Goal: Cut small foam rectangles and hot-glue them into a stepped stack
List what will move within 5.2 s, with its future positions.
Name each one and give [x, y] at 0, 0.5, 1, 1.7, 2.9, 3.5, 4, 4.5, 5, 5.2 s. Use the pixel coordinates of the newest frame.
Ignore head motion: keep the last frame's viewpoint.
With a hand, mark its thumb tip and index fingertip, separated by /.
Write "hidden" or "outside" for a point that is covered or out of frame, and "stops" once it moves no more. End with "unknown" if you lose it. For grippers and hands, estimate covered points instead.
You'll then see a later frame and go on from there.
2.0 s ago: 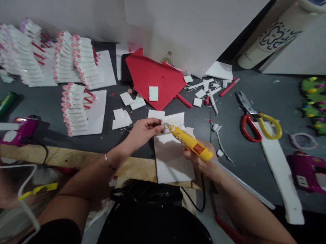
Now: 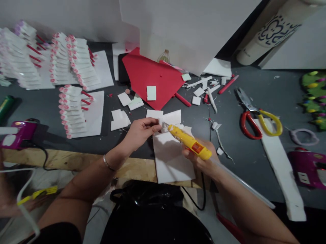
yellow hot glue gun: [190, 142] [201, 135] [198, 136] [216, 124] [210, 122] [207, 122] stops
stepped white foam stack: [170, 120] [166, 118] [167, 118] [170, 122] [183, 126] [181, 130] stops
white foam rectangle: [154, 114] [154, 114] [154, 114] [154, 114] [152, 116] [177, 123] [179, 125] stops
left hand: [162, 127]/[162, 127] [160, 125]/[159, 126] [159, 125]/[159, 127] [163, 128]/[161, 130] [151, 122]/[151, 114] [170, 126]/[168, 119] [172, 127]/[169, 122] stops
right hand: [182, 148]/[189, 154] [190, 141]/[194, 151] [187, 143]/[193, 152] [198, 129]/[199, 133] [190, 129]/[197, 126] [187, 130]/[192, 129] [188, 129]/[190, 129] stops

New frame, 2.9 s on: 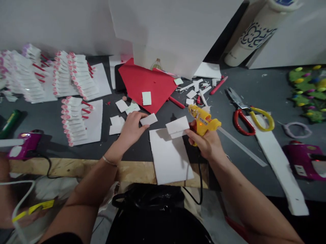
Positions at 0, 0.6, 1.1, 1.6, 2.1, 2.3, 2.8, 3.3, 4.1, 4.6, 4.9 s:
white foam rectangle: [149, 120] [171, 125] [174, 127] [174, 127] stops
left hand: [148, 125]/[148, 118] [164, 128]/[163, 122] [166, 129]/[165, 125] stops
right hand: [184, 130]/[191, 127] [182, 131]/[187, 129] stops

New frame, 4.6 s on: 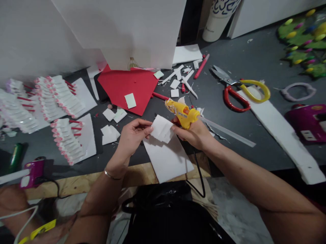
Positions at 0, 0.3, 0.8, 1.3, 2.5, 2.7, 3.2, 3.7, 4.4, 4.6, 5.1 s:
yellow hot glue gun: [184, 115] [184, 115] [184, 114] [185, 115] [183, 116] [185, 115] [195, 109] [182, 116] [187, 116] stops
stepped white foam stack: [164, 130] [163, 130] [163, 130] [163, 130] [162, 131] [162, 131] [159, 135] [161, 134] [163, 137] stops
white foam rectangle: [157, 126] [157, 126] [157, 126] [157, 126] [161, 125] [160, 125] [158, 129] [161, 128] [162, 131] stops
left hand: [154, 129]/[152, 125] [154, 129]/[151, 125] [153, 129]/[151, 125] [153, 125]/[152, 121] [159, 134]/[160, 134] [158, 134]/[159, 135] [147, 131]/[151, 130] [152, 135]/[154, 137] [123, 128]/[125, 132] [104, 138]/[104, 137] [101, 143]/[102, 143]
right hand: [169, 127]/[173, 125] [170, 128]/[173, 125] [170, 128]/[173, 125] [169, 128]/[173, 126] [165, 129]/[173, 126] [171, 123]/[177, 122] [178, 116]/[183, 116] [170, 127]/[174, 126] [172, 126]/[177, 124] [173, 125]/[178, 124] [179, 123]/[180, 125]

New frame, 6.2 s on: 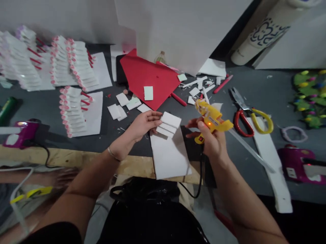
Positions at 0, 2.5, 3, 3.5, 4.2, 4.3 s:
yellow hot glue gun: [211, 119] [187, 138] [188, 137] [190, 136] [192, 131] [192, 130]
stepped white foam stack: [169, 125] [169, 120] [169, 119] [167, 118] [164, 115] [164, 114]
white foam rectangle: [171, 119] [172, 116] [171, 115] [169, 112] [165, 110] [165, 109]
left hand: [162, 123]/[161, 118] [162, 123]/[161, 117] [162, 123]/[160, 116] [160, 121]/[158, 115] [157, 118]/[154, 112] [157, 118]/[154, 112]
right hand: [196, 123]/[194, 124] [172, 144]/[176, 145] unknown

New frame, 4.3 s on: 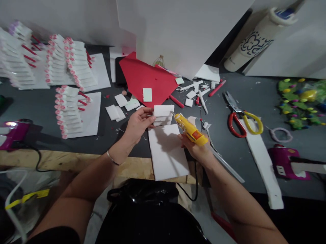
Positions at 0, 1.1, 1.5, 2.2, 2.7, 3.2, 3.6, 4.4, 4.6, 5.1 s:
yellow hot glue gun: [191, 130] [175, 115] [175, 115] [175, 116] [194, 108] stops
stepped white foam stack: [163, 115] [163, 102] [163, 102] [162, 101] [161, 101] [169, 107] [171, 107] [170, 110] stops
white foam rectangle: [164, 110] [165, 97] [165, 98] [163, 96] [161, 94] [170, 101] [172, 101] [169, 104] stops
pale greenish-white foam rectangle: [147, 95] [147, 95] [147, 95] [147, 95] [147, 95] [147, 95] [146, 95] [143, 92] [145, 91] [160, 99]
left hand: [157, 119]/[153, 113] [158, 105]/[156, 101] [158, 105]/[156, 100] [157, 104]/[154, 100] [156, 103]/[152, 99] [162, 109]/[160, 105] [149, 101]/[145, 98] [136, 95]/[140, 94] [137, 92]/[140, 89] [150, 98]/[153, 96]
right hand: [177, 136]/[182, 140] [167, 120]/[171, 125] [167, 120]/[172, 124] [168, 121]/[172, 125] [179, 113]/[183, 115] [179, 114]/[185, 113] [180, 112]/[186, 112] stops

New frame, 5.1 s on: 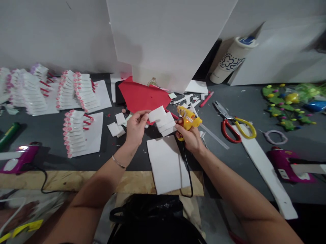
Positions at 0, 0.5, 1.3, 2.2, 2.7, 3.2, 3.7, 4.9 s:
left hand: [147, 114]/[150, 112] [150, 117]/[153, 114] [151, 117]/[154, 114] [153, 118]/[154, 115] [155, 120]/[155, 117] [149, 114]/[148, 113] [155, 119]/[154, 117] [154, 119]/[153, 117]

